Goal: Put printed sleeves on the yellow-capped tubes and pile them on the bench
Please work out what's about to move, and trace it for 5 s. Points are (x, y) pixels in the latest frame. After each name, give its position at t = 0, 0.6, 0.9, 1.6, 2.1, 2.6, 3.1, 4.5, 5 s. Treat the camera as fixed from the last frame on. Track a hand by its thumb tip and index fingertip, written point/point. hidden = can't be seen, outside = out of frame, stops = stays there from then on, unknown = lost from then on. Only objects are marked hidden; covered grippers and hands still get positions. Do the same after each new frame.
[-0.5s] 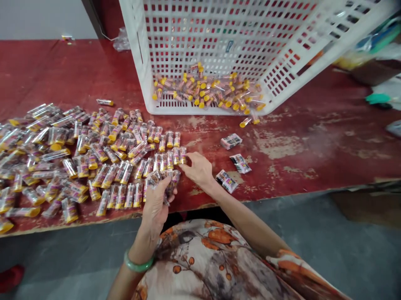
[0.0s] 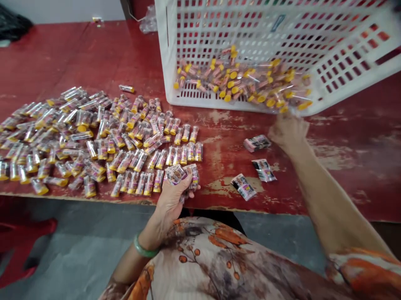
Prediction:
bunch of printed sleeves: (180, 176) (187, 179) (185, 179) (192, 178) (190, 179) (188, 181) (183, 183) (164, 184) (175, 185)
yellow-capped tube: (256, 156) (219, 203) (223, 203) (235, 198) (238, 202) (218, 194) (204, 187) (188, 175) (188, 175)
yellow-capped tube: (294, 118) (294, 118) (294, 118) (294, 118) (294, 118) (294, 118) (294, 118) (294, 118) (281, 142)
left hand: (194, 175)/(190, 173) (200, 181)/(196, 176) (199, 180)/(197, 180) (207, 177)/(200, 185) (204, 175)/(199, 183) (206, 180)/(201, 185) (203, 187)/(196, 190) (173, 179)/(177, 178) (186, 177)/(188, 181)
right hand: (271, 121)/(273, 128) (209, 185)/(208, 184) (213, 184)/(213, 184) (248, 204)/(247, 195) (245, 213)/(256, 205) (220, 208)/(230, 205) (215, 201)/(212, 195) (190, 154)/(196, 151) unknown

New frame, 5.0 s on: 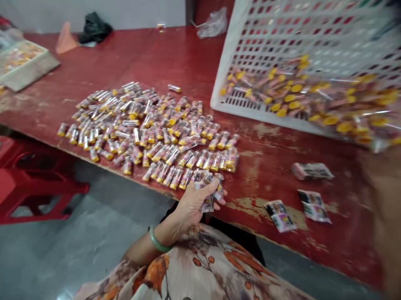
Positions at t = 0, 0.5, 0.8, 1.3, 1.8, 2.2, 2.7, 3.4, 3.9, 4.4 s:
bunch of printed sleeves: (206, 185) (200, 187) (189, 187) (179, 183) (192, 185) (191, 183) (191, 183) (197, 185) (196, 185) (206, 193)
yellow-capped tube: (354, 176) (320, 208) (229, 194) (229, 200) (232, 208) (230, 210) (230, 205) (226, 204) (224, 206) (222, 202)
left hand: (221, 180)/(219, 186) (216, 185)/(208, 179) (209, 191)/(204, 183) (195, 185)/(190, 185) (207, 188)/(202, 191) (206, 186)/(201, 189) (206, 185)/(202, 189) (211, 187)/(206, 193) (215, 194)/(210, 195) (226, 209)/(220, 199)

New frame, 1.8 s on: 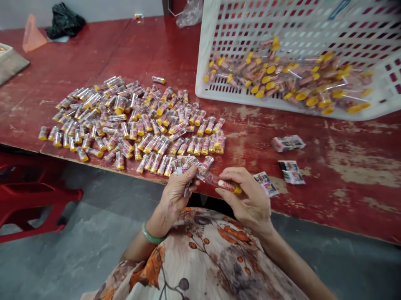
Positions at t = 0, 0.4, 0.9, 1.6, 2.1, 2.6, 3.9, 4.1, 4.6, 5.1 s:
bunch of printed sleeves: (184, 167) (184, 166) (184, 166) (189, 167) (187, 166) (197, 172) (167, 177) (166, 180) (183, 168) (194, 174)
yellow-capped tube: (223, 183) (221, 185) (220, 180) (216, 179) (215, 182) (214, 178) (199, 163) (196, 163) (204, 162) (204, 162)
left hand: (198, 166)/(194, 171) (197, 165)/(193, 170) (197, 165)/(194, 171) (202, 165)/(198, 173) (206, 170)/(201, 174) (217, 182)/(211, 176) (174, 173)/(180, 180) (171, 173)/(177, 174) (195, 166)/(195, 173) (205, 173)/(209, 172)
right hand: (221, 187)/(221, 179) (219, 188)/(218, 180) (224, 183)/(217, 174) (223, 187)/(219, 178) (210, 186)/(211, 179) (217, 189)/(221, 170) (196, 169)/(198, 149) (193, 173)/(194, 152) (215, 156)/(217, 149) (298, 100)/(301, 87)

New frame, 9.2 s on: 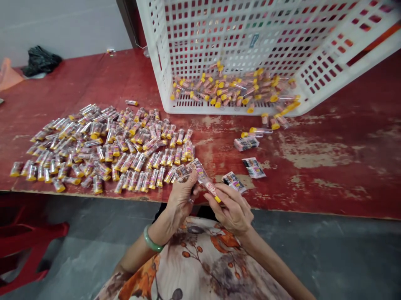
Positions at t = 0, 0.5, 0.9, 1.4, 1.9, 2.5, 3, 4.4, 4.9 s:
bunch of printed sleeves: (185, 173) (187, 178) (184, 183) (159, 184) (148, 184) (175, 188) (186, 180) (177, 180) (178, 182)
yellow-capped tube: (210, 187) (204, 180) (200, 181) (170, 179) (160, 167) (165, 165) (165, 165) hidden hidden
yellow-capped tube: (251, 135) (251, 135) (251, 135) (251, 135) (251, 135) (251, 135) (269, 150) (214, 200) (210, 197)
left hand: (196, 170)/(195, 182) (205, 179)/(197, 187) (203, 183)/(197, 192) (173, 182)/(171, 196) (160, 180)/(160, 178) (184, 194)/(187, 184) (201, 185)/(201, 187) (188, 179)/(187, 182) (194, 180)/(193, 183)
right hand: (207, 195)/(215, 190) (217, 190)/(211, 182) (211, 193)/(204, 192) (182, 192)/(175, 187) (162, 184)/(160, 181) (273, 134)/(266, 128) (267, 150)/(267, 142) (211, 203)/(211, 196) (214, 203)/(212, 195)

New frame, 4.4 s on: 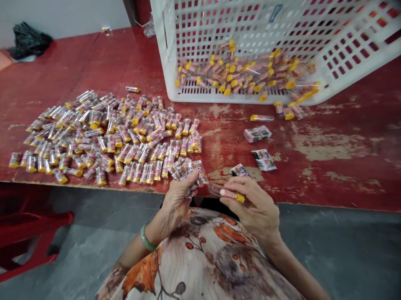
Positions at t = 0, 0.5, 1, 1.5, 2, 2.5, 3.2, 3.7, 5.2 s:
bunch of printed sleeves: (185, 172) (187, 174) (189, 174) (191, 178) (191, 179) (175, 180) (182, 181) (178, 181) (175, 181)
yellow-capped tube: (226, 193) (221, 190) (213, 189) (208, 179) (208, 180) (194, 167) (194, 163) stops
yellow-capped tube: (261, 118) (261, 118) (261, 118) (261, 118) (261, 118) (261, 118) (224, 167) (198, 201) (212, 193)
left hand: (198, 171)/(196, 174) (205, 172)/(203, 175) (206, 177)/(201, 181) (211, 183)/(207, 186) (212, 185)/(206, 186) (191, 179)/(191, 182) (192, 176)/(190, 176) (195, 178)/(193, 179) (189, 178)/(188, 182)
right hand: (223, 196)/(224, 189) (225, 196)/(227, 188) (209, 196)/(213, 187) (218, 191)/(215, 188) (218, 194)/(214, 192) (200, 177)/(194, 176) (273, 100)/(269, 111) (195, 192)/(196, 187) (217, 197)/(221, 192)

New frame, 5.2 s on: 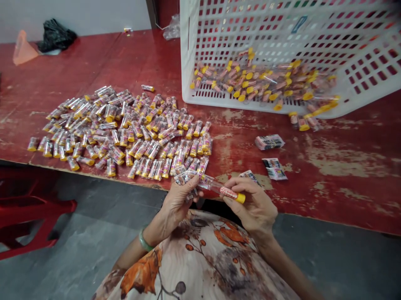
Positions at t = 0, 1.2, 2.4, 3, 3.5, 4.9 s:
bunch of printed sleeves: (185, 178) (188, 178) (206, 180) (191, 185) (152, 184) hidden
yellow-capped tube: (226, 192) (206, 183) (224, 181) (205, 179) (166, 146) hidden
left hand: (200, 176)/(197, 181) (209, 184)/(203, 186) (232, 200)/(218, 190) (211, 201)/(208, 194) (157, 176)/(162, 178) unknown
right hand: (227, 197)/(233, 192) (211, 201)/(210, 187) (214, 194)/(215, 192) (199, 185)/(198, 174) (169, 148)/(169, 144) (274, 180)/(280, 177)

